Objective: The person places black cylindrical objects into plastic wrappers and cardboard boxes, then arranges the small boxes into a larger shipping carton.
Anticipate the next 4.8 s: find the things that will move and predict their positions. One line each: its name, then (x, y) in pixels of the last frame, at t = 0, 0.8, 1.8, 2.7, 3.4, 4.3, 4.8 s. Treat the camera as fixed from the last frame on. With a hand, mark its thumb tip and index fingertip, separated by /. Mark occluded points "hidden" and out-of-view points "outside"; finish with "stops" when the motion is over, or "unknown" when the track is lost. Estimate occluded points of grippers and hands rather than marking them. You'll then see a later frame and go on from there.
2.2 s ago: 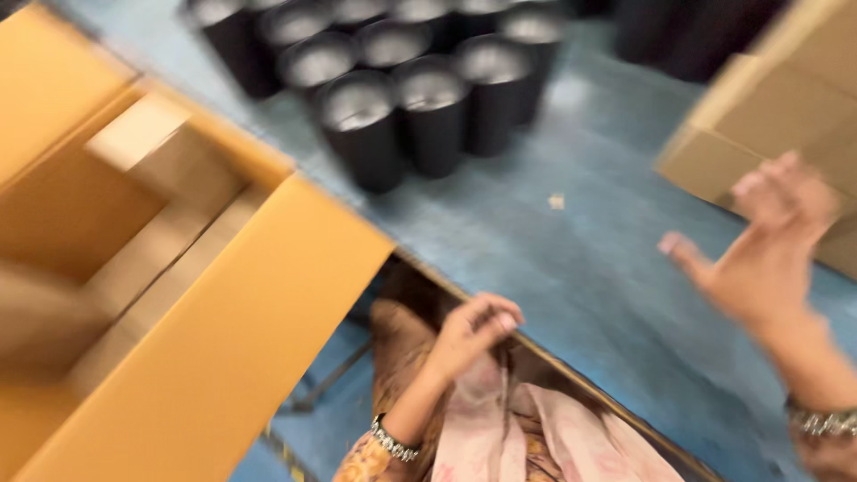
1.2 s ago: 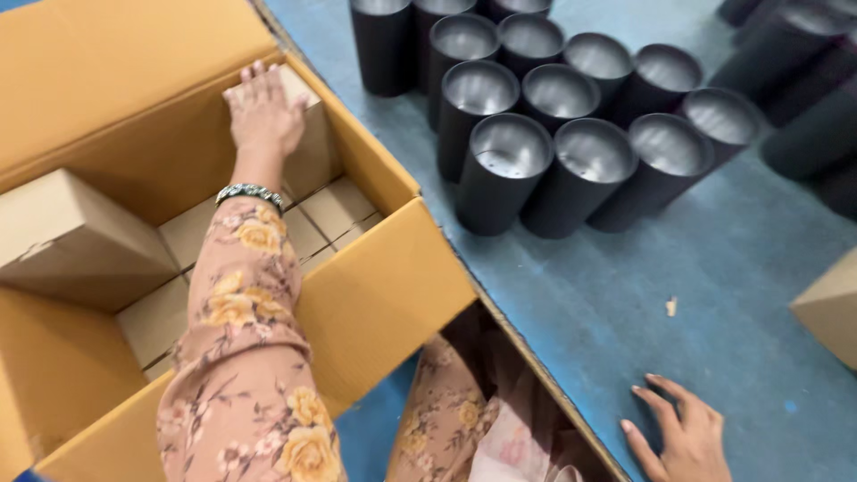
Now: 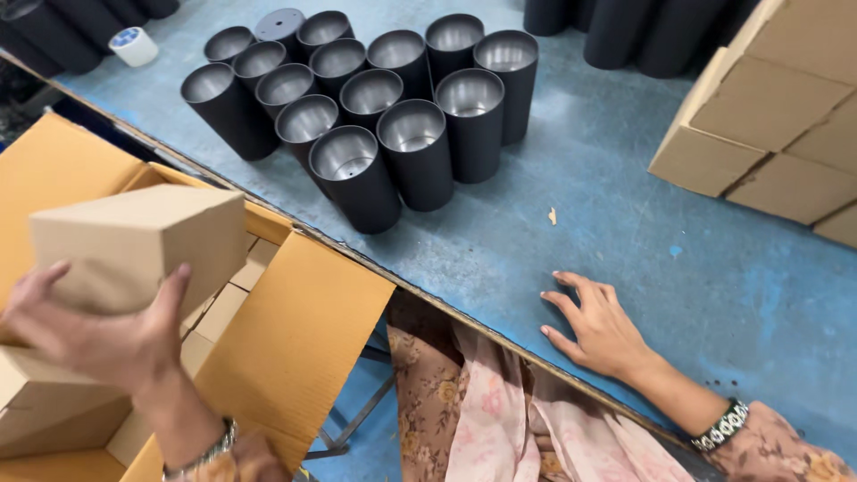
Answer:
small brown cardboard box: (145, 248) (688, 352) (665, 346) (680, 347) (671, 352) (718, 345) (729, 364)
black metal cylinder: hidden hidden hidden (668, 370) (647, 377) (718, 355) (723, 361)
clear plastic wrapper: hidden hidden hidden (663, 362) (644, 370) (725, 352) (731, 364)
left hand: (175, 283)/(75, 282) (644, 388)/(696, 330) (623, 428)/(616, 389) (615, 411)/(612, 401) (612, 410)/(609, 400) (684, 338)/(702, 286) (722, 335)/(740, 275)
right hand: (546, 330)/(546, 292) (722, 401)/(712, 346) (725, 402)/(712, 352) (794, 315)/(748, 241) (707, 328)/(689, 287) (703, 410)/(756, 360) (710, 436)/(774, 463)

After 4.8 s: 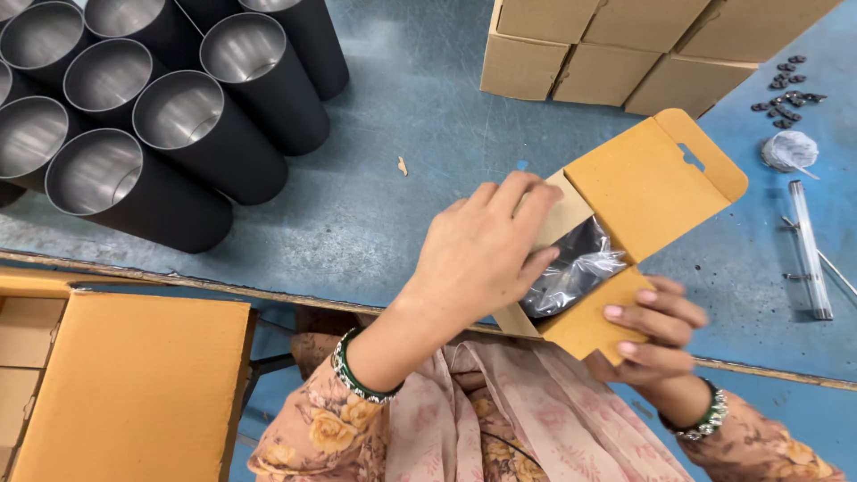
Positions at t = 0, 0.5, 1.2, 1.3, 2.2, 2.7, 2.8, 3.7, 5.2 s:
small brown cardboard box: (578, 268) (552, 240) (554, 241) (553, 238) (565, 244) (559, 256) (560, 258) (532, 229) (532, 211)
black metal cylinder: (569, 272) (548, 231) (554, 232) (565, 242) (569, 241) (569, 277) (575, 274) (547, 247) (57, 140)
clear plastic wrapper: (576, 272) (562, 234) (557, 229) (571, 241) (581, 240) (577, 256) (578, 254) (536, 208) (526, 190)
left hand: (558, 252)/(555, 191) (461, 178)/(471, 165) (513, 211)/(520, 177) (556, 235)/(568, 207) (583, 345)/(585, 325) (521, 302)/(546, 236) (525, 284)/(562, 213) (546, 288)/(528, 271) (109, 282)/(27, 276)
right hand: (581, 334)/(628, 342) (577, 301)/(612, 282) (603, 262)/(597, 236) (618, 258)/(610, 244) (609, 312)/(624, 301) (594, 349)/(616, 339) (589, 346)/(611, 336) (525, 310)/(548, 241) (531, 277)/(626, 191)

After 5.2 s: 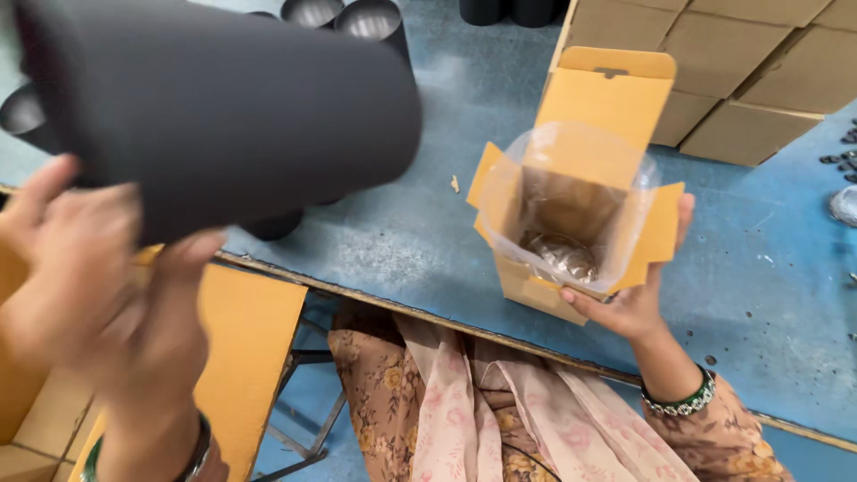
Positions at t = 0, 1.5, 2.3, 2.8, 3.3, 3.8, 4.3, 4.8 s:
small brown cardboard box: (569, 228) (558, 245) (526, 253) (509, 271) (509, 277) (491, 269) (498, 271) (498, 271)
black metal cylinder: (228, 114) (343, 162) stops
clear plastic wrapper: (565, 208) (573, 245) (529, 260) (510, 275) hidden hidden hidden hidden
left hand: (235, 219)/(190, 205) (554, 276)/(568, 217) (488, 275)/(502, 248) (467, 232)/(474, 195) (479, 262)/(476, 232) (488, 314)/(493, 288) (490, 327)/(510, 301) (465, 311)/(486, 304)
right hand: (563, 291)/(662, 214) (538, 309)/(636, 221) (522, 324)/(621, 242) (516, 335)/(596, 233) (520, 328)/(525, 255) (514, 316)/(547, 225) (527, 358)/(552, 311) (505, 351)/(532, 318)

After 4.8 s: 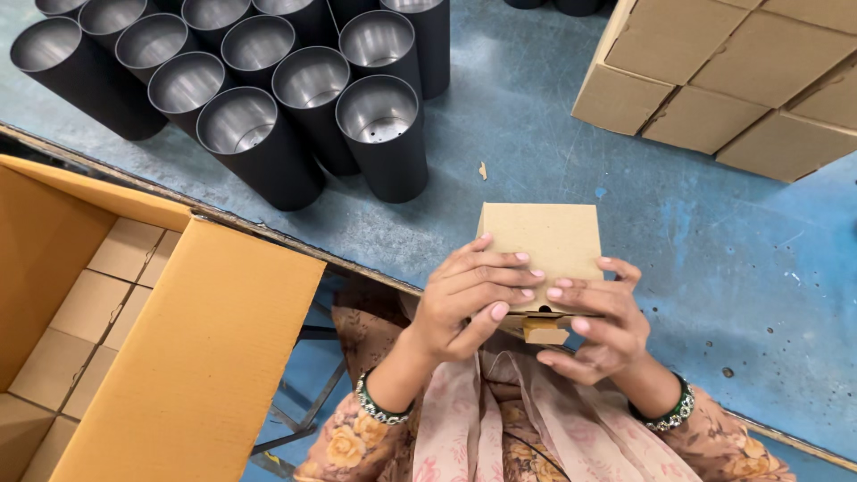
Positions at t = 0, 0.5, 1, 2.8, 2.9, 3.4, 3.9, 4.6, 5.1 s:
small brown cardboard box: (19, 431) (19, 431) (19, 431) (19, 431) (19, 431) (19, 431) (19, 431) outside (161, 353)
left hand: (502, 303)/(524, 298) (509, 299)/(530, 295) (506, 291)/(528, 288) (452, 213)/(461, 218) (452, 212)/(461, 218) (463, 263)/(472, 259) outside outside unknown
right hand: (534, 348)/(572, 318) (542, 339)/(549, 327) (542, 313)/(552, 296) unknown

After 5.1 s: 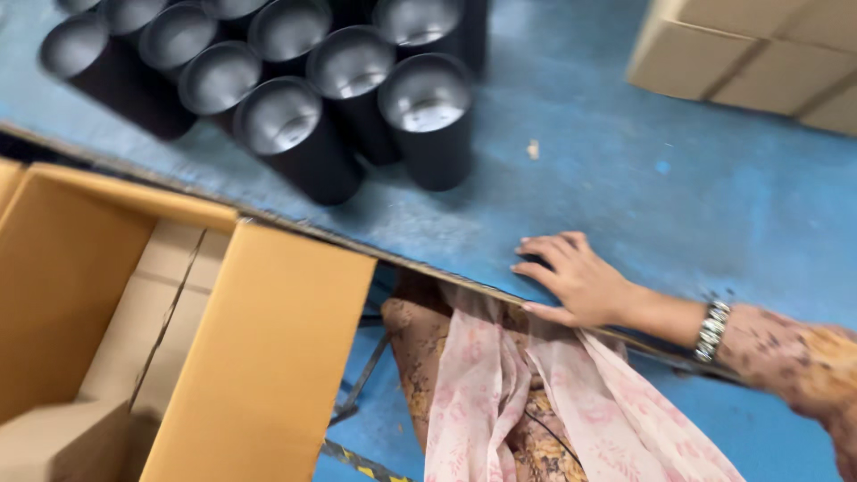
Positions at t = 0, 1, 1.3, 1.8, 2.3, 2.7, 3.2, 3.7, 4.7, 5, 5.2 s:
small brown cardboard box: (177, 398) (706, 272) (698, 252) (684, 254) (688, 256) (684, 252) (690, 257) (695, 250) stops
right hand: (529, 309)/(519, 268) (752, 334)/(815, 277) (741, 332)/(749, 251) (739, 336)/(734, 253) (740, 342)/(737, 258) (742, 340)/(737, 255) (664, 361)/(694, 274) (638, 324)/(680, 256) (636, 329)/(681, 257) stops

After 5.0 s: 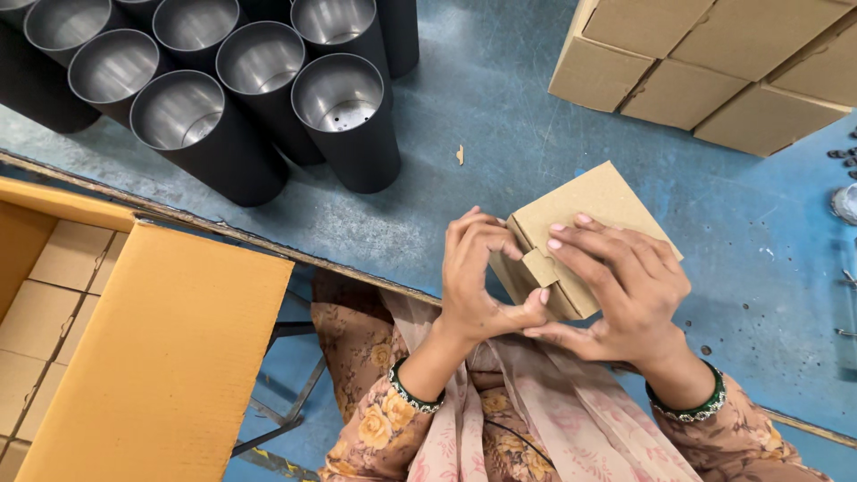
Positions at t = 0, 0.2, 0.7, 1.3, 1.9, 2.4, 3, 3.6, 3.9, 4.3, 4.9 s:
small brown cardboard box: (584, 238) (584, 239) (575, 247) (573, 250) (582, 254) (574, 252) (585, 258) (577, 258) (574, 255) (593, 261) (587, 258)
black metal cylinder: hidden hidden hidden hidden (587, 289) (570, 283) (587, 293) (575, 258) (573, 252) (593, 256) (590, 261)
clear plastic wrapper: hidden hidden hidden hidden (588, 287) (570, 283) (584, 292) (585, 250) (583, 245) (604, 249) (592, 249)
left hand: (545, 287)/(511, 251) (548, 286)/(518, 243) (536, 295)/(493, 271) (558, 335)/(542, 318) (557, 336)/(542, 334) (551, 335)/(532, 334) (583, 273)/(580, 202) (484, 231)/(490, 204) (486, 244)/(494, 220) (540, 245)/(538, 208) (559, 294)/(547, 271)
right hand: (522, 316)/(556, 244) (523, 315)/(558, 238) (517, 328)/(548, 251) (592, 321)/(587, 244) (651, 215)/(612, 124) (563, 201)/(549, 196) (610, 290)/(599, 229) (682, 305)/(678, 256) (655, 293)/(659, 274) (695, 297)/(704, 252) (631, 295)/(590, 255)

